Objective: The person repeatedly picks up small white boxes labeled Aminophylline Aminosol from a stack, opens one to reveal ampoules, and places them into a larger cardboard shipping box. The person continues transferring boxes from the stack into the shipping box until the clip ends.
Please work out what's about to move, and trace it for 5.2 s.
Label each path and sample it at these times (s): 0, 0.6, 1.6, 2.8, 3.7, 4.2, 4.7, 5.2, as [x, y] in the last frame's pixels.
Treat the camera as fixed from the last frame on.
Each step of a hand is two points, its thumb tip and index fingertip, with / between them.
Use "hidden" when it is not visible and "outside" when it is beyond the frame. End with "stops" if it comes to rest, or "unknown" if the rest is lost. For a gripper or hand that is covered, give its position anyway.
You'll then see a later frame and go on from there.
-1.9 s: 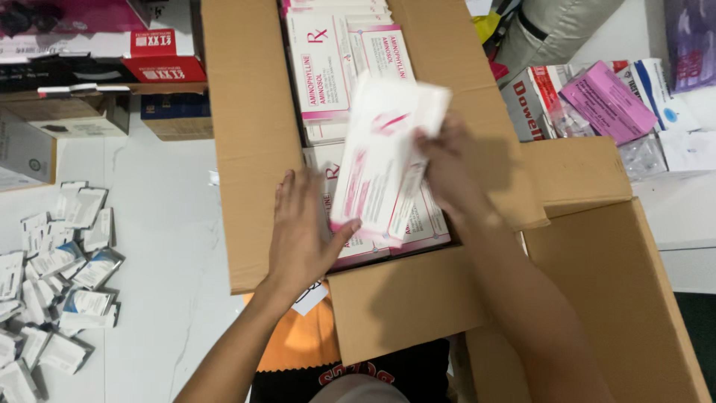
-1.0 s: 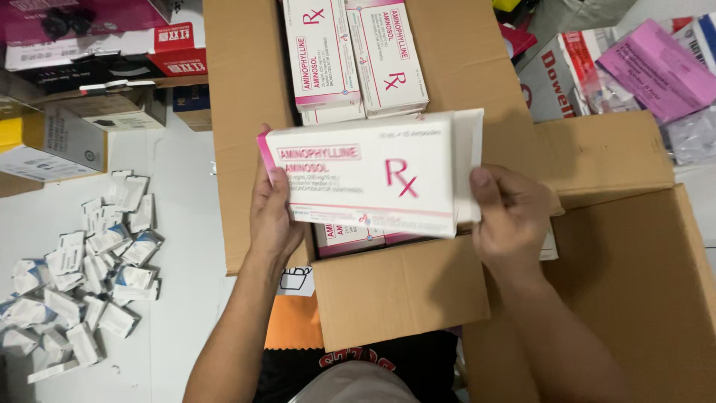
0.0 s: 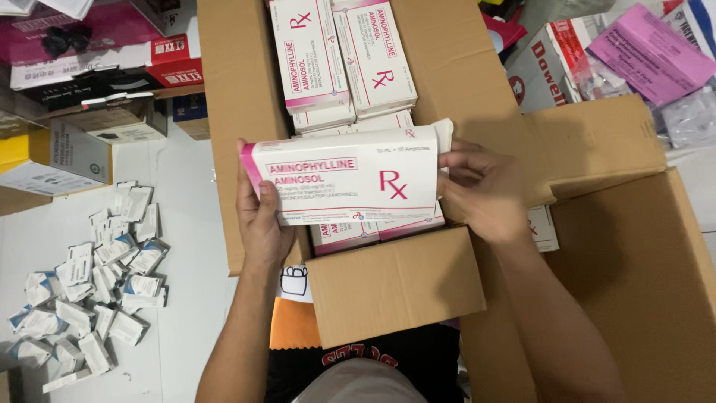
white and pink Aminophylline box: [342, 179] [309, 193] [240, 176] [207, 210] [250, 189] [240, 191] [239, 198] [241, 188]
clear plastic tray of ampoules: hidden [424, 172] [403, 166] [402, 161] [363, 165] [344, 186] [345, 190] [344, 177]
clear glass ampoule: hidden [433, 180] [428, 173] [467, 159] [434, 163] [420, 179] [400, 185] [404, 182]
clear glass ampoule: hidden [420, 181] [410, 174] [451, 162] [419, 166] [402, 185] [387, 189] [386, 182]
left hand: [267, 180]/[245, 141] [238, 199]/[213, 167] [233, 203]/[261, 182] [316, 212]/[313, 189] [353, 222]/[351, 191] [344, 234]/[356, 206] [353, 233]/[362, 204] [346, 221]/[351, 194]
right hand: [435, 177]/[435, 164] [447, 162]/[453, 162] [405, 197]/[403, 144] [449, 175]/[445, 141] [420, 184]/[411, 153] [403, 203]/[402, 159] [399, 186]/[405, 157] [408, 164]/[420, 158]

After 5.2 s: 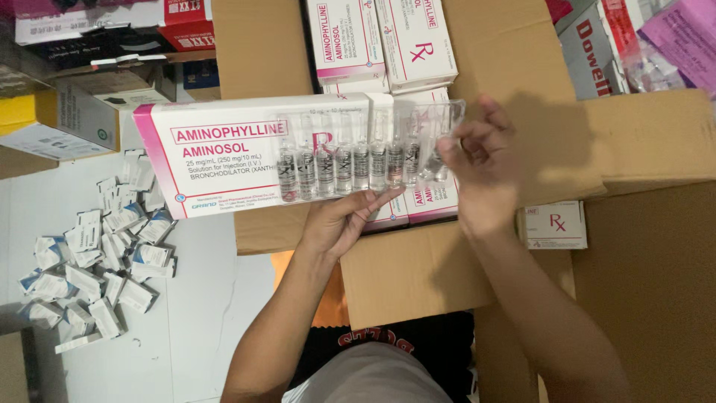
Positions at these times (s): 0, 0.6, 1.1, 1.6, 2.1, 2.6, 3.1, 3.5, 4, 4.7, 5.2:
white and pink Aminophylline box: [257, 154] [247, 159] [250, 160] [242, 160] [237, 156] [255, 149] [257, 146] [257, 146] [257, 148] stops
clear plastic tray of ampoules: [367, 151] [365, 159] [365, 152] [351, 152] [347, 151] [359, 151] stops
clear glass ampoule: [435, 160] [486, 148] [496, 145] [488, 144] [497, 151] [473, 173] [478, 179] [474, 179] [466, 184] [482, 157] [472, 138]
clear glass ampoule: [412, 159] [440, 164] [447, 159] [472, 146] [482, 146] [460, 168] [461, 174] [457, 176] [452, 179] [462, 161] [422, 164]
left hand: [366, 198]/[372, 170] [368, 203]/[372, 168] [365, 197]/[366, 167] [357, 195]/[362, 171] [355, 194]/[357, 158] [358, 198]/[367, 174] [356, 195]/[362, 161] [356, 195]/[365, 161] [356, 197]/[360, 158] [354, 198]/[363, 168] [355, 197]/[364, 162]
right hand: [443, 141]/[455, 135] [446, 140]/[479, 123] [467, 124]/[476, 121] [513, 111]/[493, 110] [518, 120]/[484, 103] [476, 143]/[441, 134] [489, 134]/[445, 136] [491, 136]/[438, 132] [478, 146]/[439, 153] [487, 114]/[455, 108] [422, 130]/[434, 105]

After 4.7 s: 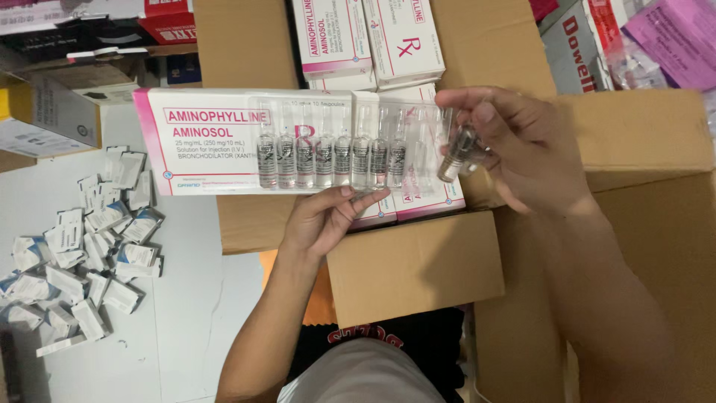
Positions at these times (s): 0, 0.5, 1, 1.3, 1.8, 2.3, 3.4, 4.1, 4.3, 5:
white and pink Aminophylline box: [248, 141] [251, 146] [253, 149] [250, 150] stops
clear glass ampoule: [475, 151] [465, 132] [481, 124] [458, 132] [438, 150] [439, 148] [370, 174] [368, 175] [385, 159] [435, 143]
clear glass ampoule: [455, 156] [415, 159] [418, 158] [416, 157] [416, 156] [416, 155] hidden [414, 166] stops
left hand: [347, 194]/[355, 164] [348, 193]/[357, 158] [349, 195]/[355, 171] [351, 194]/[355, 166] [351, 194]/[359, 162] [351, 194]/[354, 162] [350, 188]/[356, 169] [345, 186]/[347, 178] [342, 186]/[346, 180] [344, 185]/[352, 172]
right hand: [481, 108]/[448, 101] [415, 125]/[427, 99] [504, 56]/[476, 78] [463, 102]/[444, 93] [441, 114]/[450, 90] [452, 116]/[449, 96] [395, 161]/[396, 143] [399, 165]/[398, 149] [424, 144]/[437, 120] [463, 138]/[489, 126]

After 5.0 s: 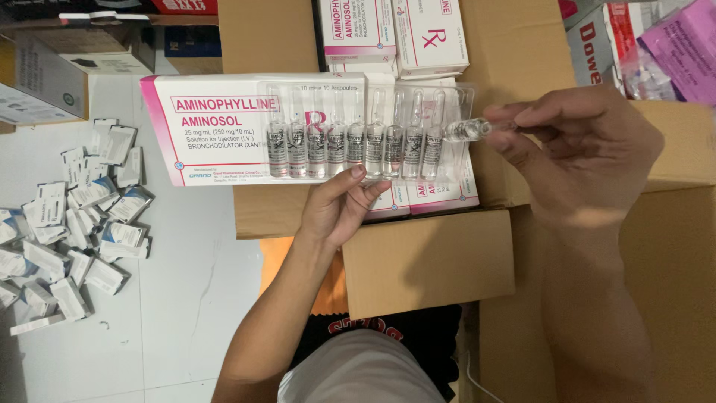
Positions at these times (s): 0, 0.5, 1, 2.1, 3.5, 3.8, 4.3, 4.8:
white and pink Aminophylline box: [258, 129] [256, 127] [254, 127] [251, 126] [256, 125] [259, 125] [256, 125] [268, 117]
clear glass ampoule: [470, 130] [492, 134] [499, 144] [488, 207] [473, 125] [453, 147] [448, 141] [458, 148]
left hand: [358, 169]/[367, 157] [355, 169]/[364, 159] [353, 169]/[362, 157] [353, 168]/[365, 151] [359, 174]/[360, 171] [359, 172]/[362, 167] [358, 170]/[362, 167] [367, 174]/[372, 163]
right hand: [501, 127]/[531, 116] [525, 135]/[562, 139] [567, 129]/[626, 94] [595, 209]/[621, 199] [504, 90]/[521, 73] [456, 117]/[467, 90] [438, 147]/[429, 114] [422, 158]/[435, 123]

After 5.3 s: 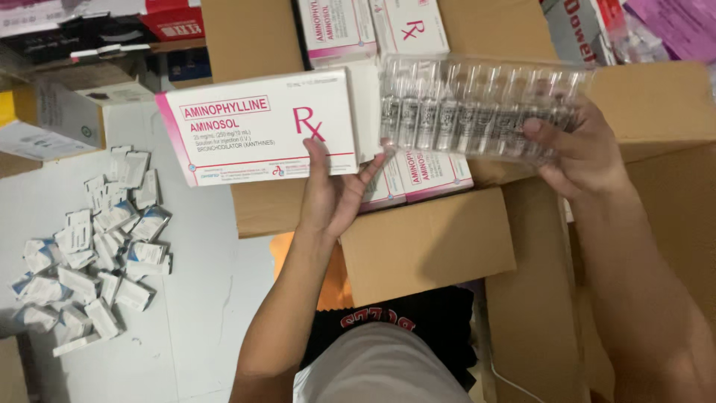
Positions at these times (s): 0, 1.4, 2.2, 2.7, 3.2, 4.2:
white and pink Aminophylline box: [260, 128] [269, 129] [309, 119] [436, 111] [432, 119] [432, 117]
clear plastic tray of ampoules: [483, 109] [480, 136] [413, 138] hidden hidden hidden
clear glass ampoule: [563, 125] [573, 151] hidden hidden hidden hidden
clear glass ampoule: [540, 125] [549, 150] hidden hidden hidden hidden
left hand: [307, 143]/[347, 120] [340, 147]/[359, 129] [381, 154]/[382, 137] [357, 134]/[329, 95] [365, 143]/[349, 121] [366, 142]/[344, 113]
right hand: [527, 124]/[526, 99] [518, 158]/[536, 120] [435, 121]/[414, 93] [565, 128]/[559, 99] [531, 173]/[533, 135] [532, 148]/[551, 117]

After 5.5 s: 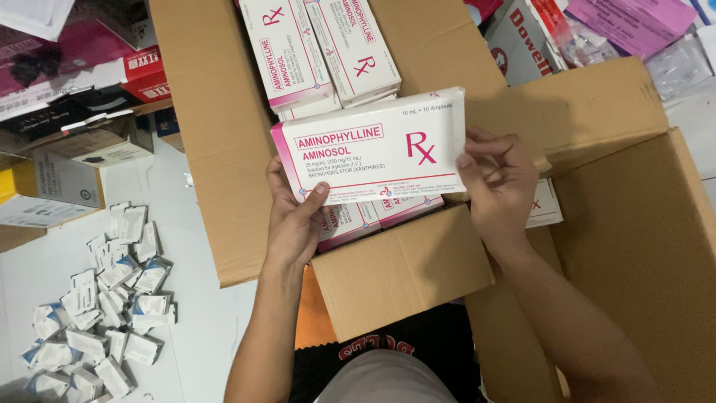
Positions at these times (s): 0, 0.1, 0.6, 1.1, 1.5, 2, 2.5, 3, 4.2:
left hand: [326, 183]/[292, 151] [329, 186]/[293, 151] [330, 187]/[294, 150] [329, 184]/[291, 153] [327, 185]/[287, 157] [321, 180]/[282, 157] [320, 180]/[279, 158] [317, 182]/[275, 160] [317, 184]/[272, 160]
right hand: [464, 159]/[474, 152] [465, 150]/[475, 154] [480, 144]/[491, 131] [476, 148]/[477, 130] [477, 152]/[475, 118] [467, 162]/[472, 115] [469, 162]/[469, 126] [470, 168]/[471, 141] [472, 179]/[464, 148]

